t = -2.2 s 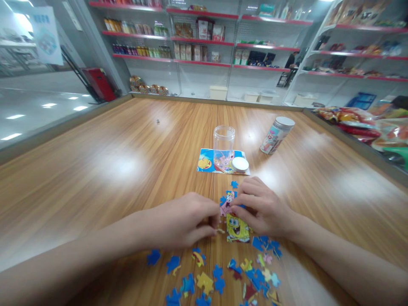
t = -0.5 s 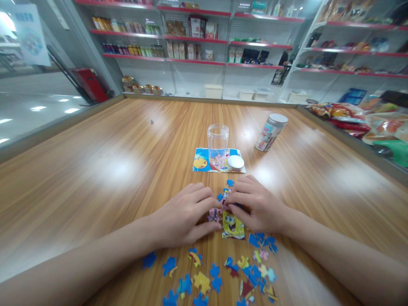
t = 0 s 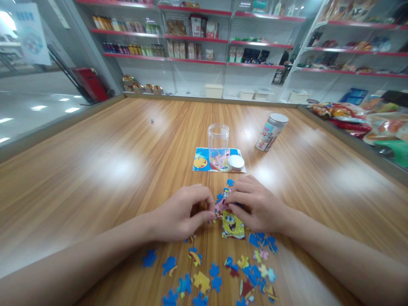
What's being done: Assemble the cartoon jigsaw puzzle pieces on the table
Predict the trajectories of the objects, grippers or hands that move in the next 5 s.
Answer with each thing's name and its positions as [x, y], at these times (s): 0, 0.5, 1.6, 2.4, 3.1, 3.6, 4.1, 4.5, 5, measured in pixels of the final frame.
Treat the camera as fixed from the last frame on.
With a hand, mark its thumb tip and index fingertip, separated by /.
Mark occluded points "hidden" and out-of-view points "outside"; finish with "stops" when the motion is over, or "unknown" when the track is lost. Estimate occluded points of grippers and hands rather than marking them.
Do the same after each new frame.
pink patterned jigsaw piece: [212, 218] [202, 204] hidden hidden hidden hidden hidden [202, 205] [202, 205]
left hand: [215, 213]/[210, 214] [198, 199]/[195, 201] [203, 218]/[224, 216] [202, 217]/[221, 216] [207, 231]/[229, 219] [209, 226]/[226, 223] [210, 223]/[226, 224] [200, 193]/[214, 185] [185, 210]/[185, 202]
right hand: [232, 206]/[228, 208] [243, 195]/[236, 193] [241, 215]/[229, 220] [242, 213]/[234, 222] [245, 219]/[242, 228] [243, 217]/[240, 224] [244, 217]/[246, 225] [245, 212]/[236, 219] [246, 204]/[237, 209]

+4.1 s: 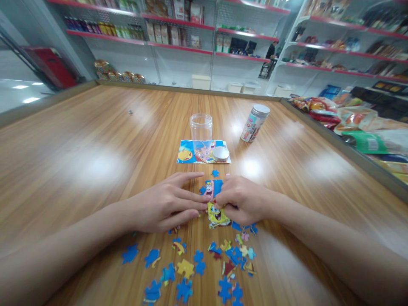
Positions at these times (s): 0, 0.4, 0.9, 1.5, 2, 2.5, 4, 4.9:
pink patterned jigsaw piece: hidden [186, 197] [186, 197] [187, 197] [183, 194] [182, 190] [201, 205] [199, 212]
left hand: [193, 214]/[209, 213] [183, 185]/[197, 176] [168, 204]/[169, 195] [180, 199]/[181, 192] [185, 198]/[185, 192] [184, 196]/[183, 191] [198, 201]/[203, 204] [189, 203]/[204, 210]
right hand: [227, 205]/[229, 212] [228, 200]/[219, 207] [229, 192]/[220, 198] [228, 192]/[222, 198] [228, 192]/[222, 198] [228, 193]/[221, 197] [223, 200]/[213, 204] [225, 210]/[207, 215]

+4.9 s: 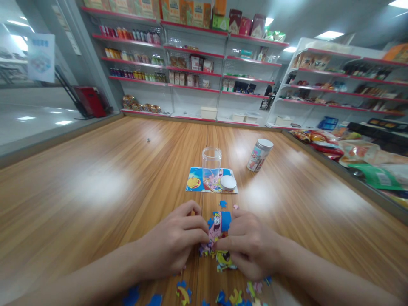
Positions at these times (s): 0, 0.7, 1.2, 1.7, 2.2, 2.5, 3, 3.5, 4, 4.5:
left hand: [197, 236]/[213, 246] [196, 234]/[210, 246] [193, 234]/[211, 245] [187, 240]/[211, 252] [191, 235]/[212, 246] [189, 237]/[211, 250] [190, 233]/[209, 245] [192, 237]/[202, 252] [192, 244]/[205, 256] [194, 244]/[203, 255]
right hand: [235, 248]/[215, 252] [232, 252]/[212, 253] [232, 248]/[214, 250] [231, 246]/[213, 251] [232, 250]/[214, 256] [232, 249]/[214, 257] [230, 245]/[218, 247] [212, 255]/[214, 242] [213, 251]/[212, 242] [215, 252]/[214, 250]

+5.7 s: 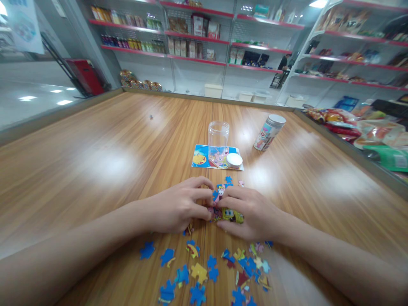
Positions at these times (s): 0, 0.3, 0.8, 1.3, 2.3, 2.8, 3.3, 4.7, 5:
left hand: [199, 213]/[210, 220] [198, 211]/[210, 221] [203, 218]/[221, 219] [206, 219]/[222, 221] [197, 210]/[215, 218] stops
right hand: [223, 224]/[216, 210] [224, 221]/[216, 210] [224, 221]/[218, 212] [224, 222]/[225, 214] [228, 211]/[220, 208] [225, 206]/[226, 211] [220, 202]/[220, 209] [223, 219]/[220, 210] [223, 219]/[221, 212]

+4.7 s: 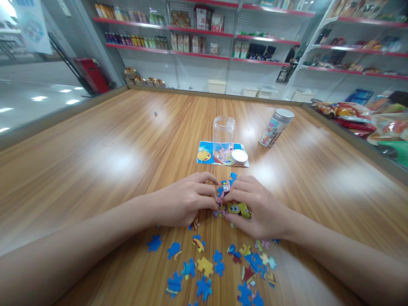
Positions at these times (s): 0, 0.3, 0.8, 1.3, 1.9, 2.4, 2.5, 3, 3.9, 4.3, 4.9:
pink patterned jigsaw piece: [220, 210] [219, 210] [215, 217] [216, 217] [213, 219] [204, 213] [203, 212] [208, 210] [209, 212] [207, 212] [206, 215]
left hand: [203, 204]/[219, 213] [201, 203]/[217, 213] [199, 200]/[216, 212] [215, 225]/[213, 214] [210, 224]/[215, 222] [203, 222]/[204, 210] [204, 222]/[204, 210] [209, 221]/[208, 205] [211, 222]/[208, 205] [205, 224]/[198, 206] [206, 212]/[206, 213]

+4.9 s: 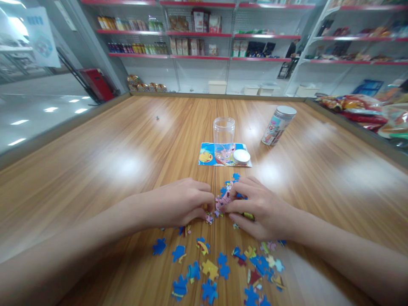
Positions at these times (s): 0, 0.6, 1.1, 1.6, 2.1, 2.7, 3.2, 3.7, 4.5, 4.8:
pink patterned jigsaw piece: [210, 218] [208, 213] [213, 213] [215, 212] [215, 213] [219, 212] stops
left hand: [210, 214]/[210, 215] [207, 207]/[210, 211] [212, 210]/[215, 207] [216, 219]/[210, 212] [208, 203]/[219, 209] [214, 215]/[221, 213] [215, 213]/[221, 212] [210, 210]/[219, 211] [212, 211]/[223, 210] [211, 214]/[231, 208]
right hand: [233, 214]/[225, 214] [233, 214]/[225, 214] [233, 214]/[224, 213] [233, 214]/[224, 214] [239, 204]/[228, 206] [243, 194]/[236, 195] [244, 194]/[237, 194] [261, 228]/[258, 222] [267, 239]/[265, 237] [268, 239]/[263, 237]

